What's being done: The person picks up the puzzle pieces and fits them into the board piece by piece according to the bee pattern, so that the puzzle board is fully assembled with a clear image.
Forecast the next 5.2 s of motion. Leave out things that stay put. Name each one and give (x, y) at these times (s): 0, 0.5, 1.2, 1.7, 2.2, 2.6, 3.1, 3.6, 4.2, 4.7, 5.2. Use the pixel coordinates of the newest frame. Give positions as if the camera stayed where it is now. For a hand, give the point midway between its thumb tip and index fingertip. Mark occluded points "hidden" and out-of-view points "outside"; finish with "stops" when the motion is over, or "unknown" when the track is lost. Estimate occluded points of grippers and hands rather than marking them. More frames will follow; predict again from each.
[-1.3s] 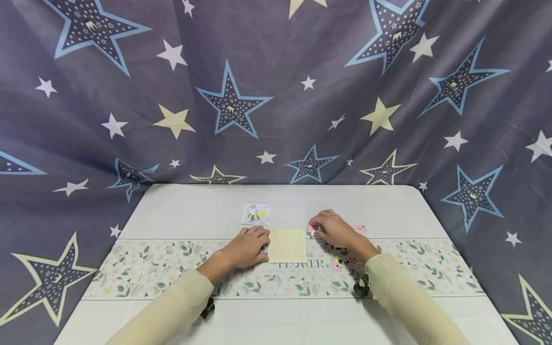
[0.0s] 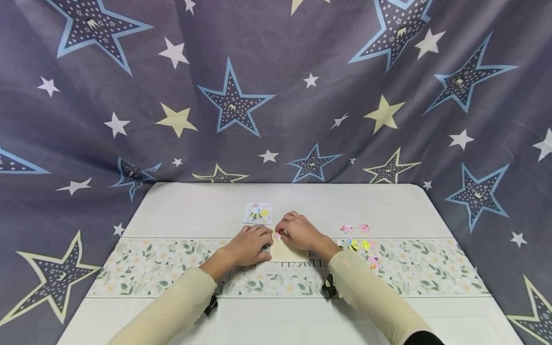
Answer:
pink edge puzzle piece with red flower and blue wing tip: (348, 228) (348, 228) (348, 228) (348, 228) (348, 228) (348, 228) (345, 229) (343, 229) (321, 228) (306, 231) (291, 234)
right hand: (273, 233) (274, 234) (292, 226) (314, 223) (335, 222) (339, 227) (340, 228) (338, 228) (317, 227) (302, 228) (287, 231)

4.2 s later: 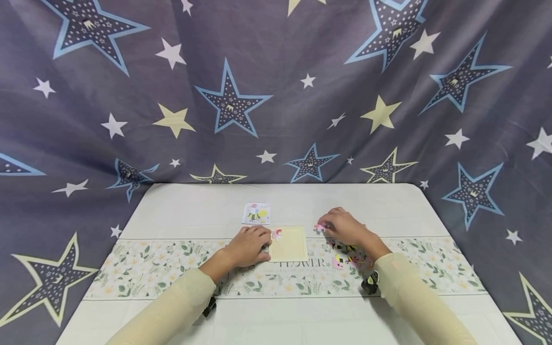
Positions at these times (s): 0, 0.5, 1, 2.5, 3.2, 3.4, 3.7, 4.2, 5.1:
pink edge puzzle piece with red flower and blue wing tip: (319, 228) (304, 231) (289, 234) stops
right hand: (315, 226) (300, 228) (285, 231) (281, 232) (282, 231) (288, 229) (302, 224) (333, 221) (355, 227)

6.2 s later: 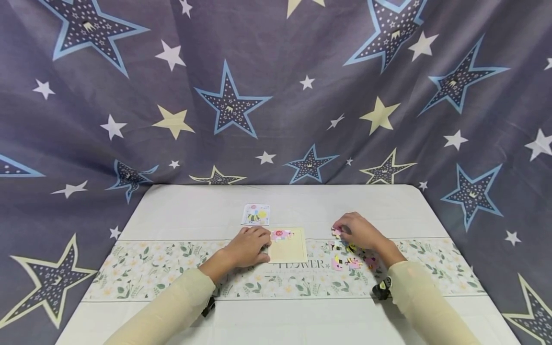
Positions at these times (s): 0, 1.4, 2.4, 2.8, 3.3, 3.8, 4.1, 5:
pink flowered corner puzzle piece: (336, 233) (298, 234) stops
white puzzle piece with dark bee tail: (336, 247) (336, 247) (336, 247) (336, 247) (336, 247) (336, 245) (336, 244) (309, 241)
right hand: (330, 231) (290, 234) (293, 232) (307, 233) (323, 240) (326, 245) (326, 245) (303, 239)

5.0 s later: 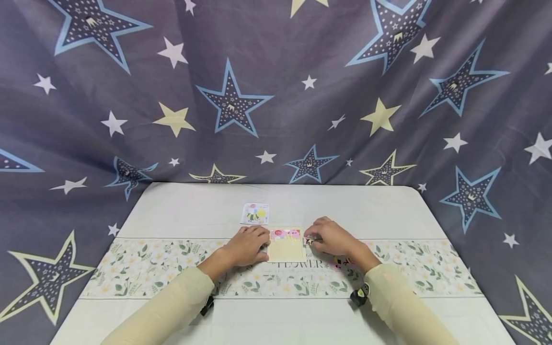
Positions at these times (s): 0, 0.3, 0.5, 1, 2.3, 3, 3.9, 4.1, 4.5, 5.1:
white puzzle piece with dark bee tail: (309, 241) (296, 241) (287, 242) (277, 244) stops
right hand: (302, 239) (290, 238) (282, 239) (271, 243) (277, 239) (308, 236) (338, 241) stops

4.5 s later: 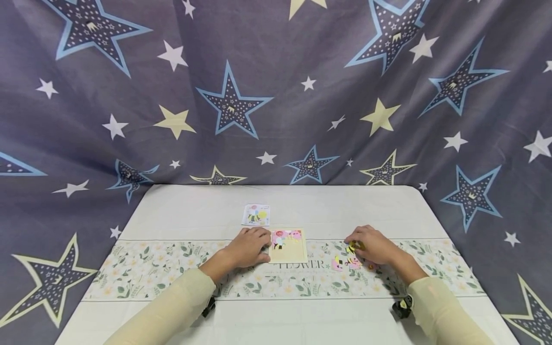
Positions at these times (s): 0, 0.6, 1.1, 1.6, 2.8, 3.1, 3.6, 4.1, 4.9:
puzzle piece with yellow and black stripes and blue wing: (352, 246) (347, 246) (333, 244) (318, 244) (288, 244) stops
right hand: (343, 245) (340, 243) (326, 239) (311, 240) (282, 242) (282, 242) (281, 243) (285, 240) (315, 238)

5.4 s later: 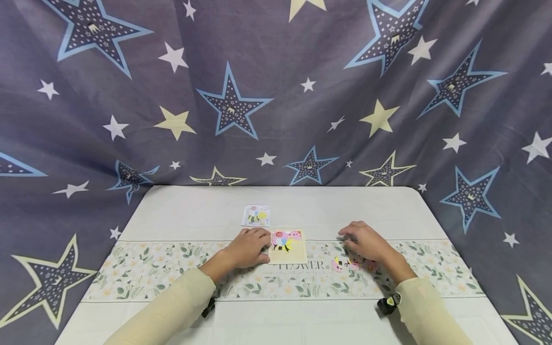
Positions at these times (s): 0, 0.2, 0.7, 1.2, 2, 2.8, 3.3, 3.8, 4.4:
yellow puzzle piece with bee head: (363, 247) (363, 247) (363, 247) (362, 246) (344, 243) (320, 243) (301, 245) (296, 245) (295, 245)
right hand: (336, 237) (345, 239) (356, 246) (356, 246) (338, 242) (313, 240) (295, 243) (290, 243) (289, 244)

